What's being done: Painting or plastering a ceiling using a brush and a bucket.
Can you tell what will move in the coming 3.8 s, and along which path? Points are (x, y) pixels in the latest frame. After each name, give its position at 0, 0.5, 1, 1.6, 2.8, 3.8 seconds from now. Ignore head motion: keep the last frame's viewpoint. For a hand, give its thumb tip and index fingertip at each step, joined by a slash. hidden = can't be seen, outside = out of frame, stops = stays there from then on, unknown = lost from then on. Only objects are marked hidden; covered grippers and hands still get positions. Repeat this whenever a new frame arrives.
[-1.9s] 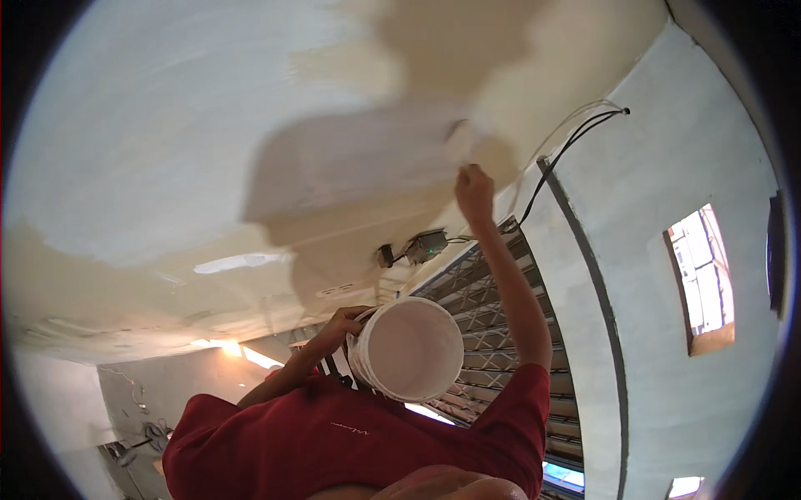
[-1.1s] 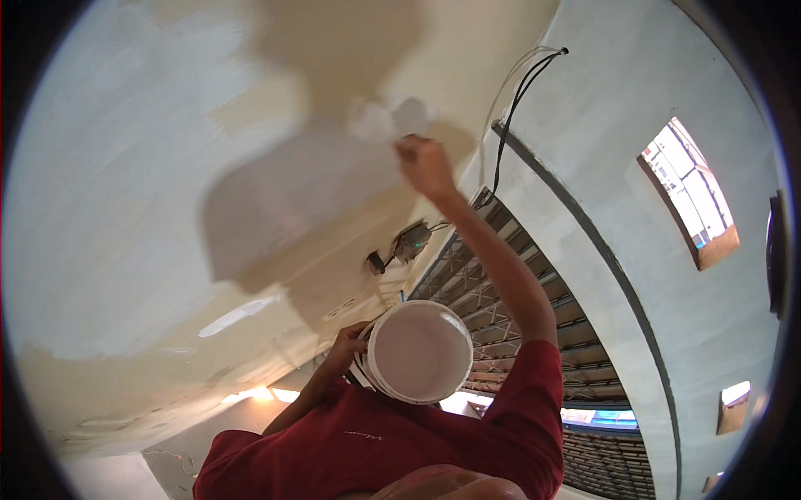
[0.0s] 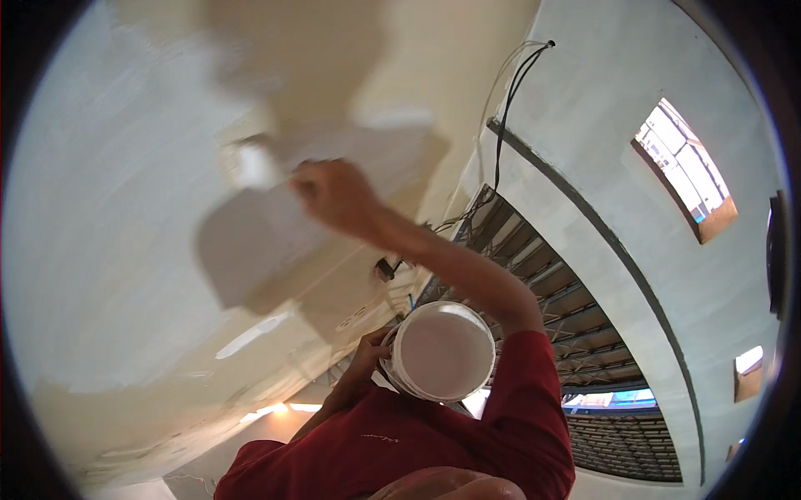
wide paint brush: (263, 167) (464, 100) (248, 186) (445, 105) (435, 101) (360, 174)
right hand: (300, 178)/(307, 177) (468, 112)/(473, 117) (289, 197)/(298, 200) (460, 118)/(465, 121) (456, 112)/(461, 116) (400, 208)/(406, 216)

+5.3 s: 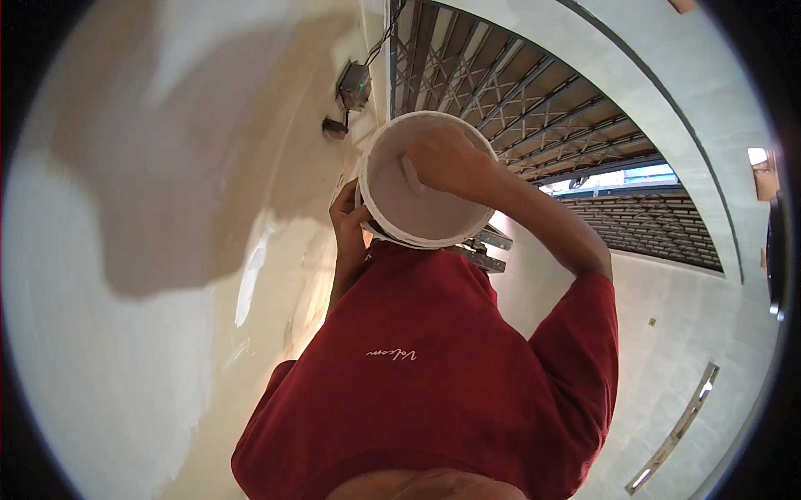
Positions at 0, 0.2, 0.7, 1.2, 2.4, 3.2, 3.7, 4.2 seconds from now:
wide paint brush: (412, 174) (419, 177) (475, 161) (463, 176) (477, 162) (473, 161) (476, 160) (465, 166)
right hand: (422, 165)/(425, 161) (432, 170)/(433, 162) (510, 199)/(522, 186) (492, 200)/(501, 184) (516, 196)/(521, 178) (512, 194)/(511, 177) (508, 194)/(508, 171) (503, 199)/(503, 177)

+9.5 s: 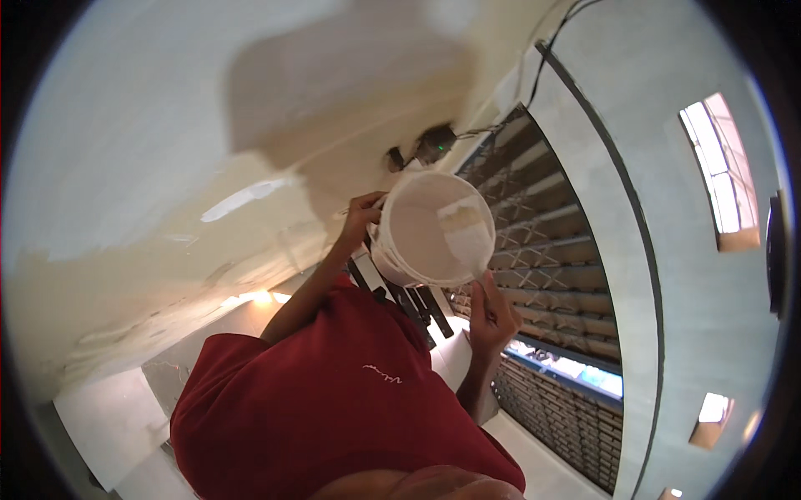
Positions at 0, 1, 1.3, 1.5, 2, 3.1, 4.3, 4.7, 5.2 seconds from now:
wide paint brush: (468, 237) (471, 242) (472, 243) (472, 244) (476, 244) outside hidden hidden hidden

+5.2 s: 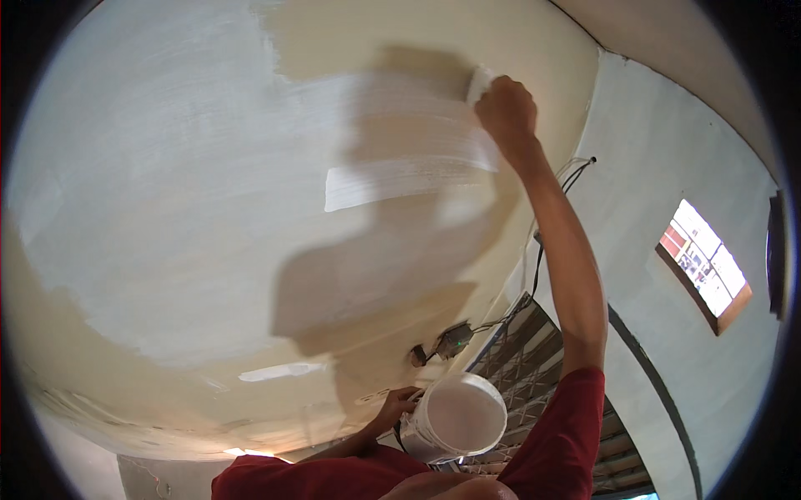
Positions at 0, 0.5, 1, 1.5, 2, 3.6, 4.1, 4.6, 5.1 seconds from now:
wide paint brush: (481, 86) (243, 67) (288, 18) (378, 24) (532, 82) (399, 200) (355, 197) (498, 198) (319, 231)
right hand: (486, 92)/(495, 93) (279, 76)/(287, 75) (345, 24)/(322, 9) (442, 39)/(408, 21) (562, 102)/(563, 96) (416, 228)/(420, 213) (384, 222)/(382, 202) (500, 213)/(503, 210) (343, 262)/(348, 236)

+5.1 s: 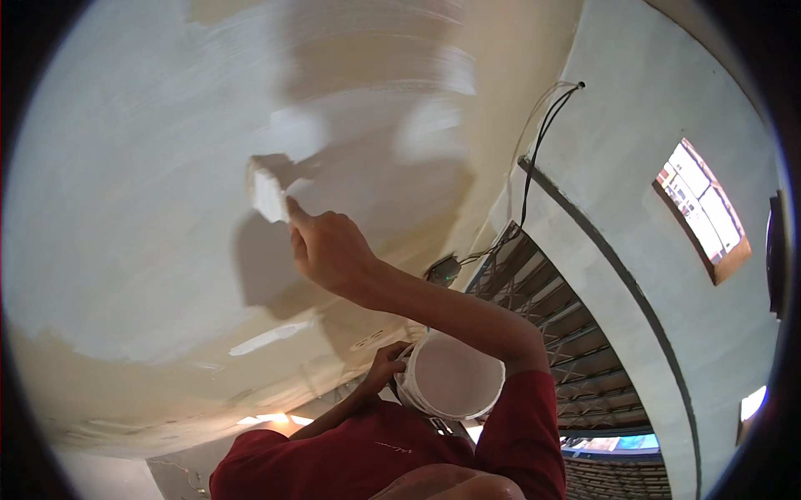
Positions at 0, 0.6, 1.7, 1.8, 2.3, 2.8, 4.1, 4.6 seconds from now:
wide paint brush: (272, 194) (469, 143) (366, 147) (433, 134) (416, 104) (249, 129) (302, 97) (509, 80)
right hand: (304, 224)/(306, 193) (490, 160)/(487, 152) (398, 171)/(396, 157) (456, 159)/(454, 148) (425, 129)/(426, 124) (298, 144)/(293, 134) (342, 115)/(341, 105) (515, 91)/(518, 92)

